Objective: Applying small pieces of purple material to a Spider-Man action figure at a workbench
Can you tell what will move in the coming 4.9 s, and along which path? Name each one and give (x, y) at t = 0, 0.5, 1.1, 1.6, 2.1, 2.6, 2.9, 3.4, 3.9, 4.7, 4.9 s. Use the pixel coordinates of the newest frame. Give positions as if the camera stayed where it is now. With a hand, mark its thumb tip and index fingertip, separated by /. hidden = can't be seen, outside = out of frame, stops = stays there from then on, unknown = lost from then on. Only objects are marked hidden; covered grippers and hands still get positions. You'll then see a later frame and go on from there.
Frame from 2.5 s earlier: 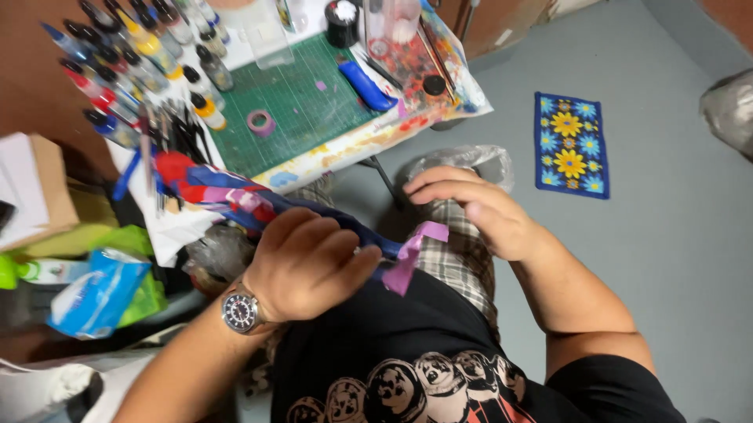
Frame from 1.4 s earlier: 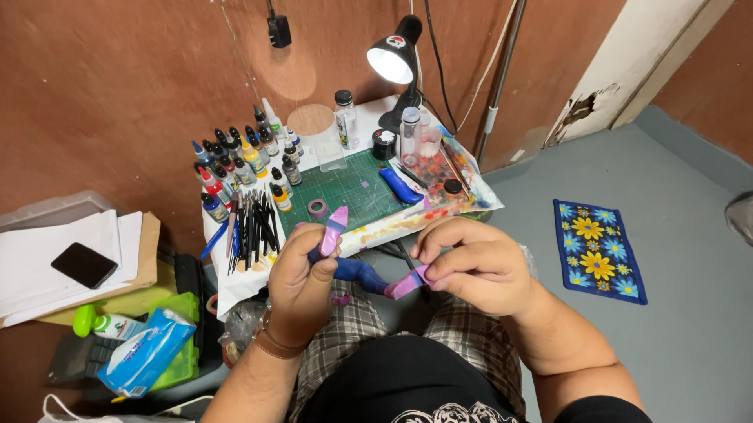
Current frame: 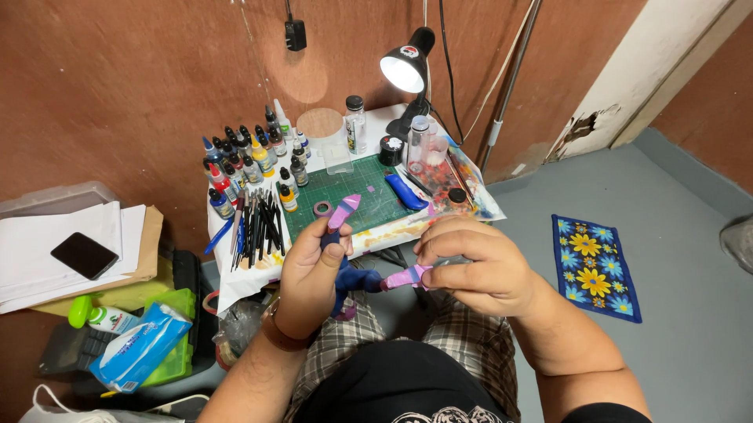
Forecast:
Spider-Man action figure: (349, 280) (348, 280) (349, 282) (344, 286) (344, 287) (349, 282) (352, 284) (360, 295) stops
left hand: (333, 245)/(346, 230) (336, 241)/(348, 229) (336, 227)/(352, 222) (337, 223)/(352, 219) (336, 226)/(350, 220) (336, 242)/(350, 229) (334, 258)/(349, 249) (341, 278)/(354, 263) (346, 261)/(359, 258) (345, 250)/(356, 238) (343, 241)/(354, 234)
right hand: (447, 292)/(422, 286) (445, 288)/(421, 284) (424, 259)/(412, 259) (411, 249)/(408, 250) (415, 254)/(405, 254) (422, 266)/(423, 279) (442, 300)/(443, 281) (432, 282)/(422, 278) (423, 307)/(416, 278) (433, 270)/(413, 265) (430, 257)/(409, 248)

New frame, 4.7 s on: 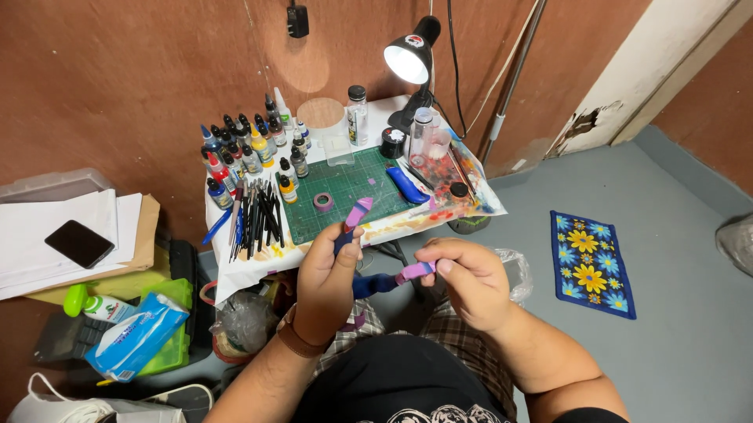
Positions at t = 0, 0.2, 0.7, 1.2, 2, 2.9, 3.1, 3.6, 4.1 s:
Spider-Man action figure: (364, 286) (361, 285) (357, 283) (357, 283) (361, 292) (429, 304) (436, 301) (374, 305) (402, 324)
left hand: (350, 242)/(361, 230) (347, 233)/(359, 226) (344, 224)/(358, 220) (346, 221)/(360, 218) (354, 239)/(364, 232) (419, 321)/(423, 309) (428, 325)/(430, 313) (395, 270)/(406, 256) (457, 298)/(460, 297)
right hand: (440, 264)/(419, 258) (437, 250)/(415, 242) (421, 234)/(407, 228) (403, 243)/(401, 224) (404, 275)/(411, 231) (459, 313)/(456, 298) (465, 311)/(460, 293) (485, 254)/(483, 247) (515, 255)/(513, 249)

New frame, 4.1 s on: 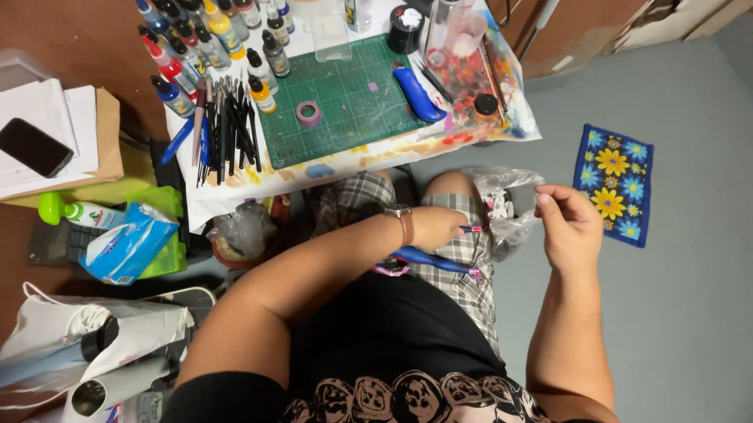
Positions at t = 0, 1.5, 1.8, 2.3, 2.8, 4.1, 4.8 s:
Spider-Man action figure: (400, 251) (385, 243) stops
roll of purple masking tape: (308, 114) (375, 147) (384, 143) (394, 154) (336, 120) stops
piece of purple tape: hidden hidden (413, 143) (412, 154) hidden (472, 274) (475, 278)
left hand: (463, 233)/(466, 231) (384, 151)/(366, 155) (391, 147)/(382, 150) (403, 149)/(385, 159) (349, 130)/(342, 119) (471, 272)/(461, 269) (480, 272)/(466, 272)
right hand: (541, 196)/(541, 189) (395, 146)/(398, 155) (445, 135)/(446, 135) (414, 154)/(416, 157) (521, 214)/(519, 206) (495, 267)/(495, 254) (469, 284)/(479, 272)

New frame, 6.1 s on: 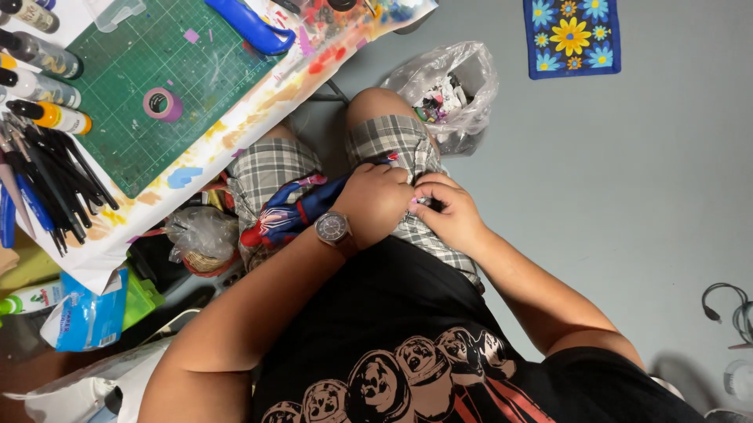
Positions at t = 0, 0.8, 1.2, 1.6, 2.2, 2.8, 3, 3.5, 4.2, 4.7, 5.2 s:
Spider-Man action figure: (311, 206) (309, 207) (302, 210) (278, 242) (278, 242) (278, 242) (278, 242) (278, 242) (278, 242) (347, 207) (352, 198)
roll of purple masking tape: (162, 105) (162, 105) (162, 105) (162, 105) (246, 144) hidden hidden hidden (141, 124) stops
piece of purple tape: hidden hidden hidden hidden hidden (335, 189) (332, 164) (324, 177) (414, 159) (398, 165) (397, 165)
left hand: (417, 196)/(399, 204) (415, 209)/(403, 199) (419, 211)/(405, 192) (299, 162)/(286, 157) (244, 154)/(241, 150) (321, 195)/(308, 191) (317, 187)/(301, 189) (307, 158)/(294, 174) (320, 153)/(311, 145) (394, 156)/(387, 156) (393, 162)/(387, 159)
right hand: (408, 205)/(412, 197) (415, 194)/(415, 193) (420, 190)/(416, 191) (438, 173)/(431, 172) (377, 155)/(371, 136) (357, 187)/(360, 188) (377, 167)/(379, 138) (338, 212)/(332, 187) (415, 158)/(435, 108) (412, 160)/(416, 132) (396, 172)/(399, 150)

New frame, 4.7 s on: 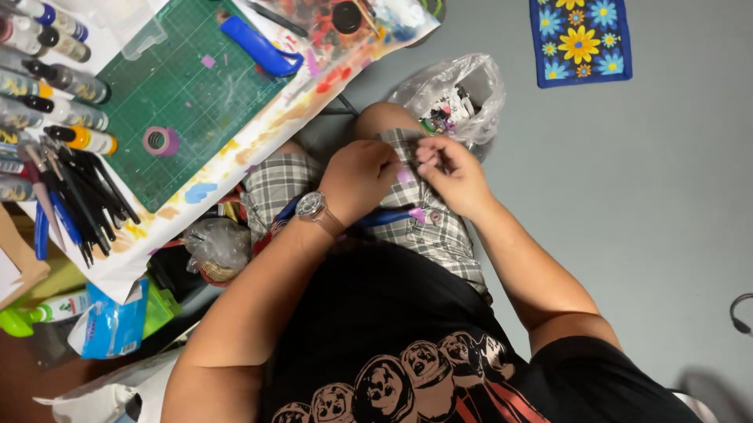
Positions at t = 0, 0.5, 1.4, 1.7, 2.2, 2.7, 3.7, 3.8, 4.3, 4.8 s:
Spider-Man action figure: (351, 216) (356, 207) (354, 209) (354, 209) (353, 210) (354, 211) (347, 211) (345, 211) (213, 285) (69, 394)
piece of purple tape: (404, 175) (403, 175) (404, 170) (404, 169) (403, 170) (400, 171) (397, 169) (395, 170) (399, 206) hidden
left hand: (400, 166)/(393, 166) (399, 172)/(393, 169) (401, 167)/(394, 169) (402, 167)/(394, 167) (399, 167)/(392, 164) (397, 161)/(390, 163) (394, 177)/(384, 174) (390, 176)/(384, 170) (393, 237)/(388, 211) (378, 238)/(378, 232)
right hand: (418, 170)/(422, 143) (403, 182)/(406, 160) (400, 176)/(399, 160) (399, 174)/(400, 160) (401, 172)/(399, 161) (399, 172)/(400, 162) (413, 169)/(413, 151) (417, 167)/(416, 150) (445, 190)/(443, 165) (412, 242)/(415, 176)

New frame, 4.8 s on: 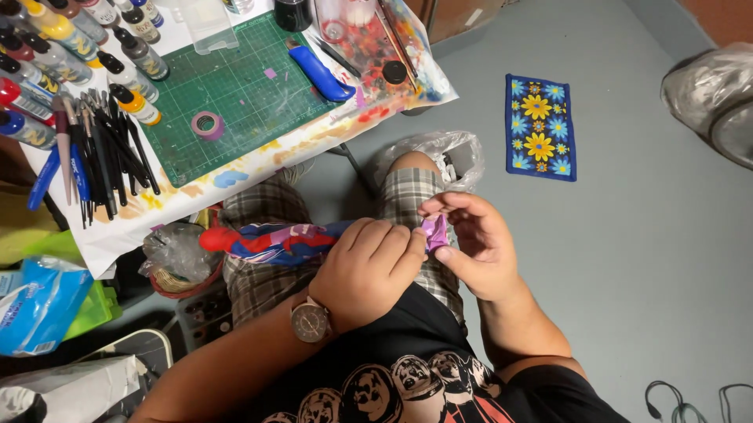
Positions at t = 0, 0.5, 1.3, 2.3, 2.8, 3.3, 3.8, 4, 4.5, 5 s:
Spider-Man action figure: (320, 240) (314, 242) (306, 242) (311, 238) (309, 241) (303, 241) (297, 242) (294, 241) (289, 239) (295, 224)
left hand: (420, 239)/(420, 235) (417, 236)/(418, 235) (417, 232)/(410, 235) (411, 240)/(412, 237) (413, 242)/(414, 232) (407, 241)/(405, 228) (399, 248)/(403, 234) (401, 252)/(402, 232) (398, 261)/(402, 247) (404, 265)/(404, 246)
right hand: (436, 255)/(449, 199) (444, 246)/(453, 229) (433, 238)/(435, 236) (458, 214)/(448, 201) (423, 237)/(431, 199) (416, 248)/(428, 198) (408, 253)/(429, 195) (408, 256)/(436, 190) (424, 257)/(420, 203) (431, 200)/(418, 182)

